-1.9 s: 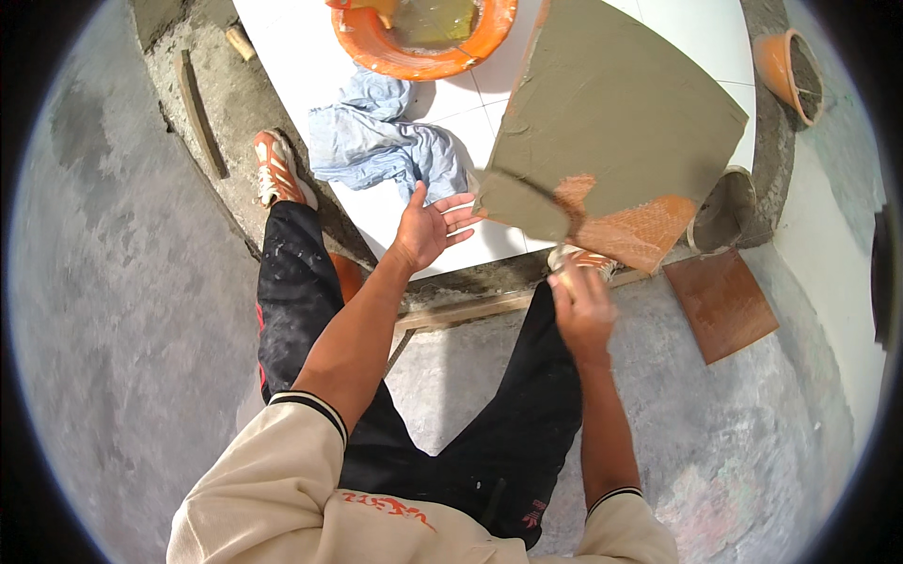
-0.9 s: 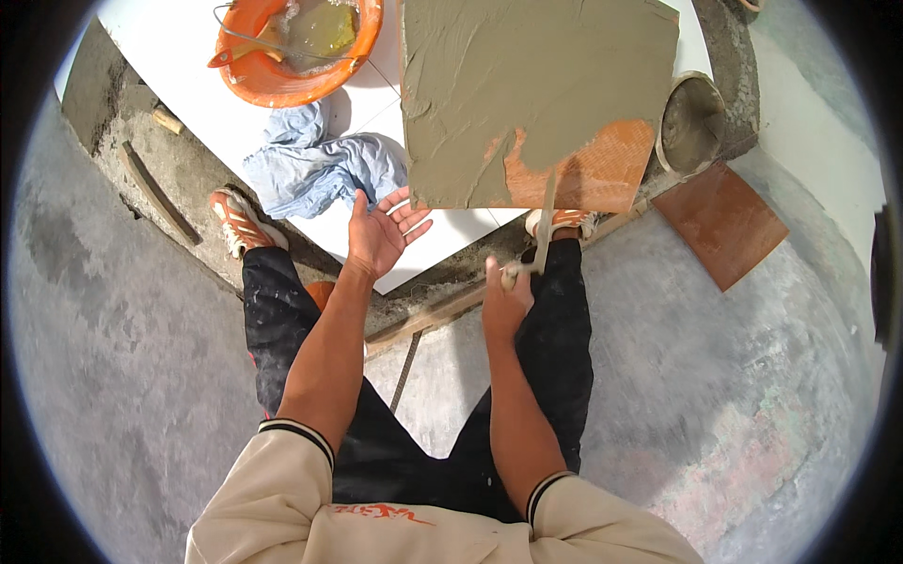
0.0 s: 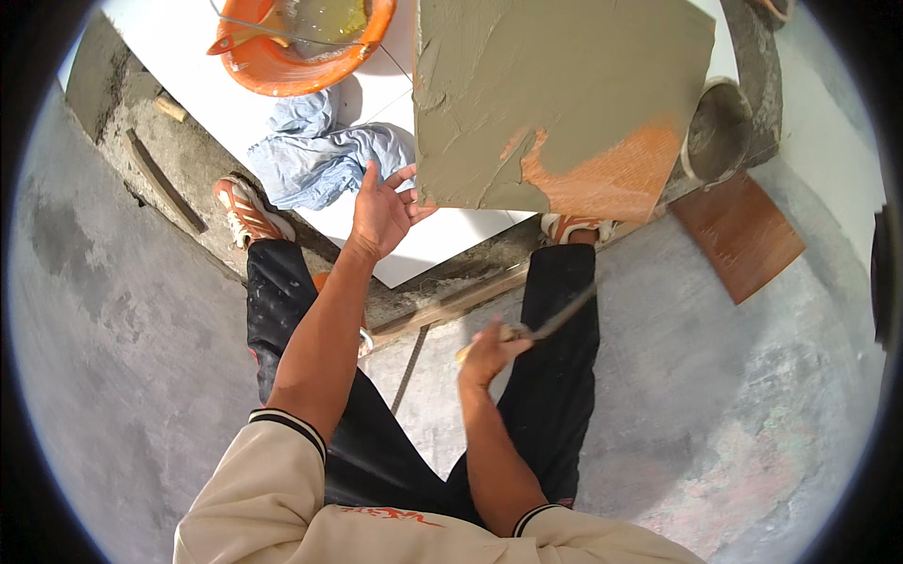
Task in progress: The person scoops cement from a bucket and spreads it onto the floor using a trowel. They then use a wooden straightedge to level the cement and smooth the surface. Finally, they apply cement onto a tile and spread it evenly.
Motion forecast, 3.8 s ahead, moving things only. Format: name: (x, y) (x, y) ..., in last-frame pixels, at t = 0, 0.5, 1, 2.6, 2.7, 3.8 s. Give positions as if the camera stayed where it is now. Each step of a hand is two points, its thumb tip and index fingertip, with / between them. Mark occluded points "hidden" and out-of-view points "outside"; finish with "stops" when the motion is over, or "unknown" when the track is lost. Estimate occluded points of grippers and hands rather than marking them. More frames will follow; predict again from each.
metal trowel with wooden handle: (547, 324) (579, 216) (602, 175) (521, 236) (539, 231) (705, 134)
left hand: (369, 156)/(426, 166) (322, 243)/(315, 235) (288, 308)/(255, 289) (288, 309)/(254, 287) (288, 309)/(254, 287) (272, 326)/(252, 309)
right hand: (497, 317)/(510, 325) (619, 252)/(630, 231) (643, 219)/(650, 199) (547, 282)/(559, 270) (564, 278)/(576, 268) (707, 157)/(692, 162)

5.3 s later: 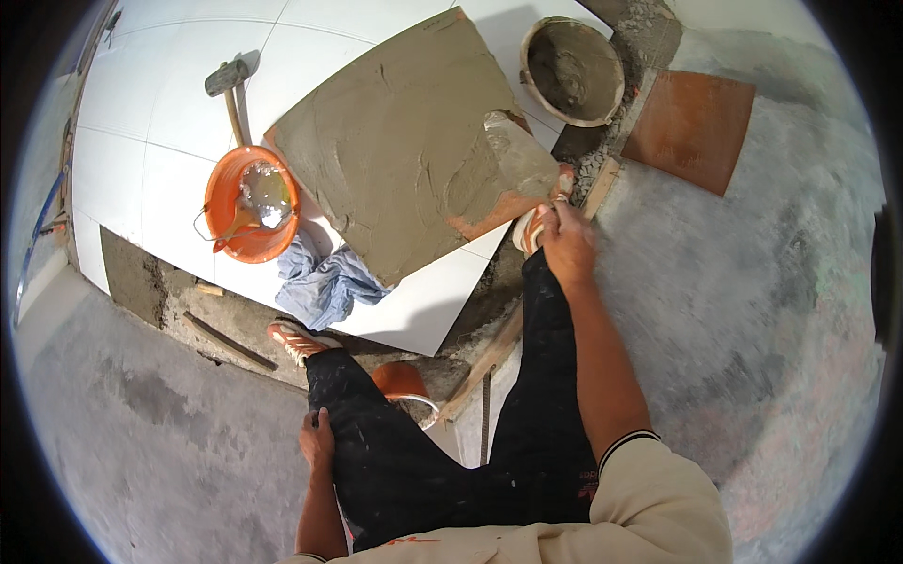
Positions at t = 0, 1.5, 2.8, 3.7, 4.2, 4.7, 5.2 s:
metal trowel with wooden handle: (528, 166) (492, 284) (536, 201) (524, 213) (541, 216) (546, 227) (502, 266)
right hand: (544, 212)/(553, 211) (502, 307)/(489, 317) (535, 244)/(546, 248) (523, 248)/(520, 257) (546, 250)/(531, 257) (543, 257)/(529, 265) (501, 292)/(487, 300)

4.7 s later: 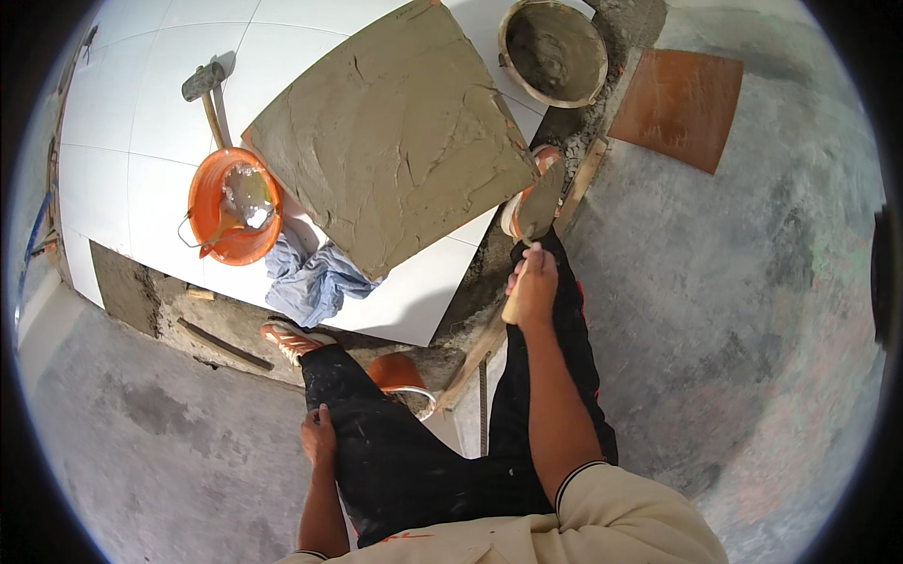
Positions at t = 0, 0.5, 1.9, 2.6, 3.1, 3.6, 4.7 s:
metal trowel with wooden handle: (538, 211) (493, 252) (535, 173) (481, 248) (482, 260) (467, 286) (290, 149)
right hand: (535, 243)/(521, 251) (493, 280)/(480, 288) (540, 219)/(550, 212) (470, 276)/(469, 281) (470, 289)/(469, 291) (459, 314)/(463, 316) (316, 163)/(338, 150)

